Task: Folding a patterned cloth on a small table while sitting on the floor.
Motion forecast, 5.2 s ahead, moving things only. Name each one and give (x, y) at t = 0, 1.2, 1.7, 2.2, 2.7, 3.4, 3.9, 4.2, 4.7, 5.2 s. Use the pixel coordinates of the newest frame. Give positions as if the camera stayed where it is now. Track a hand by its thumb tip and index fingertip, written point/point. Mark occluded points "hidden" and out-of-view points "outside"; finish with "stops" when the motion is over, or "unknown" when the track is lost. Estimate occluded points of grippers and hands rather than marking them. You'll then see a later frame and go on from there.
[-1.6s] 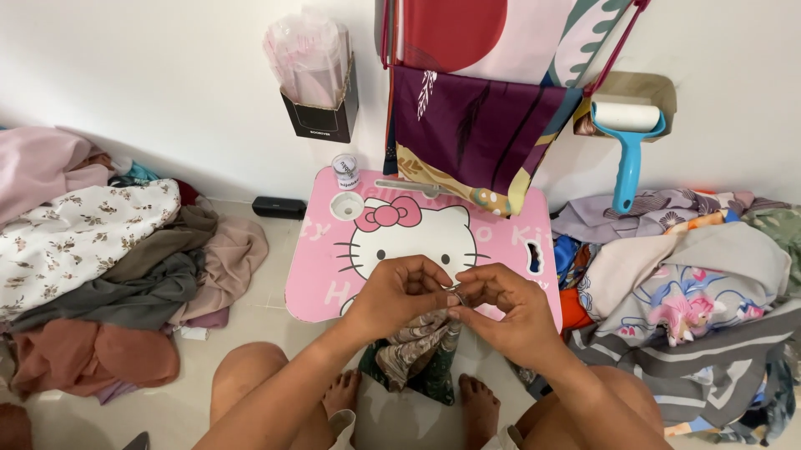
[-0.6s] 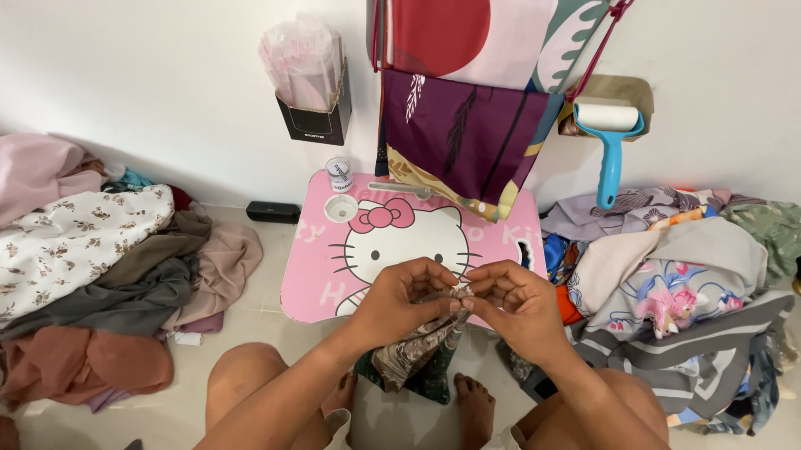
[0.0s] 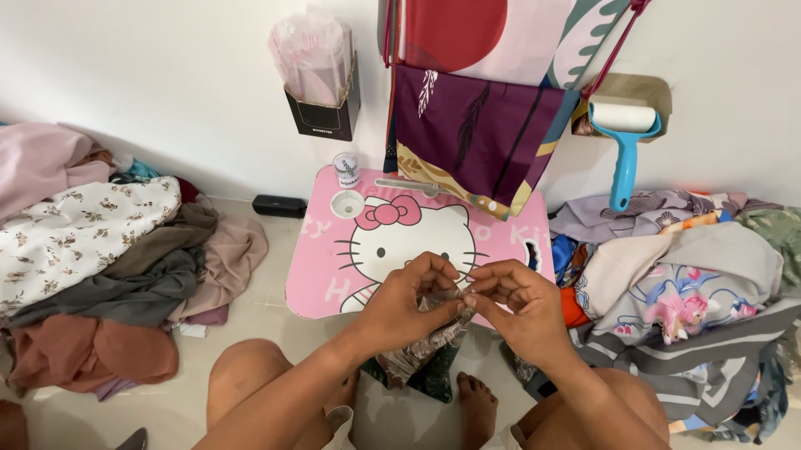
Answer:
green and brown patterned cloth: (419, 357) (544, 340) (534, 318) (518, 314) (488, 302) (472, 304) (468, 300) (464, 292) (447, 291) (447, 292)
left hand: (463, 311)/(456, 280) (439, 368)/(432, 358) (408, 324)/(397, 317) (378, 282)/(380, 258) (339, 239)/(334, 240) (315, 240)/(312, 236) (320, 237)/(316, 233) (333, 255)/(331, 237) (311, 246)/(306, 221) (308, 247)/(301, 233)
right hand: (469, 298)/(472, 272) (702, 262)/(747, 234) (711, 245)/(743, 233) (710, 249)/(739, 242) (689, 259)/(708, 252) (676, 273)/(691, 261) (675, 258)/(692, 252) (685, 253)/(703, 246) (625, 264)/(634, 238) (637, 270)/(639, 259)

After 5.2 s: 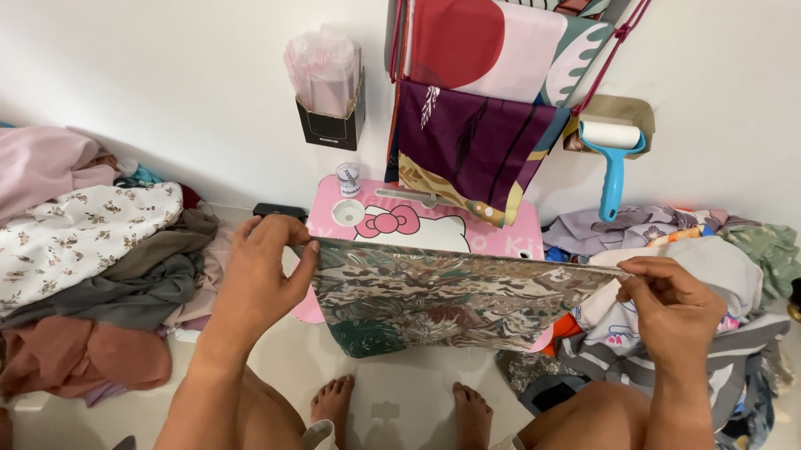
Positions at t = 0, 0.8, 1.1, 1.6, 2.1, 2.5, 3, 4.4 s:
green and brown patterned cloth: (444, 297) (460, 304) (462, 305) (476, 313) (467, 314) (447, 309) (447, 302) (450, 322)
left hand: (312, 250)/(306, 236) (333, 273)/(332, 260) (331, 270)/(334, 263) (337, 279)/(324, 275) (319, 277)/(310, 267) (301, 264)/(297, 245) (294, 245)/(301, 235) (259, 272)/(263, 255)
right hand: (627, 281)/(629, 270) (644, 280)/(652, 270) (655, 278)/(666, 271) (674, 274)/(688, 267) (672, 281)/(680, 272) (661, 291)/(668, 286) (666, 283)/(673, 276) (705, 323)/(705, 306)

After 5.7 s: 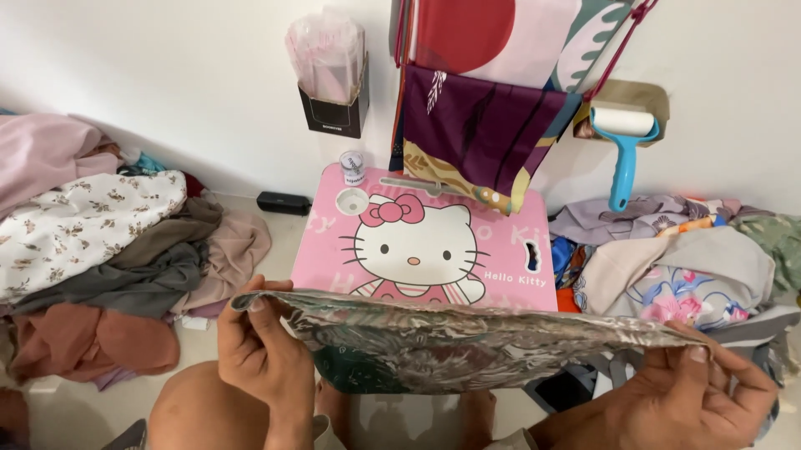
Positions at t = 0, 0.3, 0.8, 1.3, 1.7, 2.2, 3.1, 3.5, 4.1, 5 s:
green and brown patterned cloth: (451, 346) (452, 326) (430, 281) (425, 279) (419, 285) (417, 285) (414, 290) (418, 291) (416, 292) (410, 294)
left hand: (259, 301)/(259, 280) (278, 273)/(278, 255) (350, 234)/(349, 229) (344, 223)/(350, 223) (334, 217)/(344, 225) (325, 249)/(334, 260) (342, 232)/(341, 228) (327, 269)/(330, 252) (320, 272)/(323, 257) (383, 264)/(371, 242)
right hand: (707, 354)/(730, 360) (646, 311)/(690, 314) (520, 255)/(530, 242) (523, 244)/(525, 234) (518, 240)/(522, 230) (516, 267)/(511, 272) (513, 249)/(504, 250) (511, 278)/(517, 275) (502, 293)/(507, 282) (416, 272)/(423, 252)

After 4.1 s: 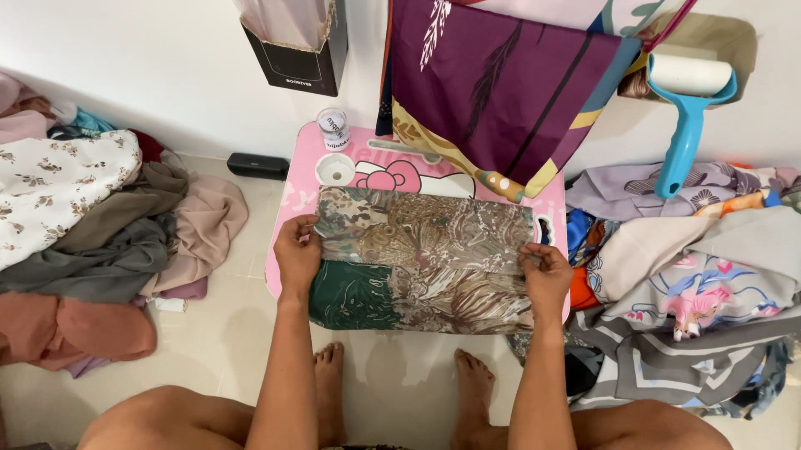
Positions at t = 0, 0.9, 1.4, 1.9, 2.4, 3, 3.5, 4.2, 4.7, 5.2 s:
green and brown patterned cloth: (423, 260) (416, 262) (411, 259) (430, 256) (423, 248) (422, 243) (415, 246) stops
left hand: (312, 238)/(315, 221) (385, 228)/(370, 202) (389, 218)/(371, 186) (374, 217)/(357, 186) (390, 235)/(375, 200) (486, 322)/(507, 304) (474, 279)/(483, 291) (473, 269)/(474, 300) (471, 256)/(468, 290) (479, 259)/(471, 288)
right hand: (521, 259)/(527, 247) (423, 237)/(431, 214) (475, 226)/(492, 199) (511, 218)/(528, 198) (565, 313)/(579, 318) (503, 314)/(506, 317) (519, 311)/(515, 316) (489, 333)/(502, 338) (486, 330)/(493, 333) (494, 330)/(497, 322)

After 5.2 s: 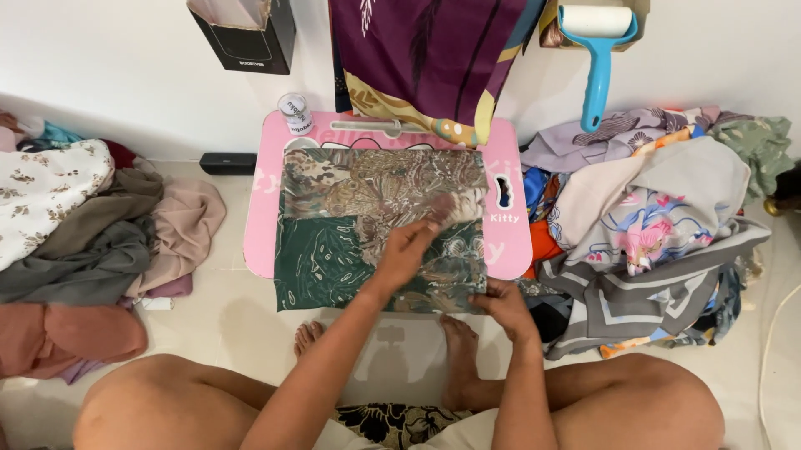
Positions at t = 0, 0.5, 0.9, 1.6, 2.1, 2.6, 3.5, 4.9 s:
left hand: (436, 223)/(431, 250) (436, 239)/(445, 246) (400, 249)/(401, 232) (315, 228)/(285, 209) (315, 220)/(297, 214) (306, 203)/(298, 204) (290, 207)/(283, 199) (282, 230)/(277, 218)
right hand: (466, 299)/(469, 292) (481, 314)/(493, 312) (518, 253)/(525, 255) (451, 245)/(480, 217) (414, 235)/(423, 209) (342, 234)/(355, 199) (486, 219)/(475, 194) (485, 238)/(474, 219)

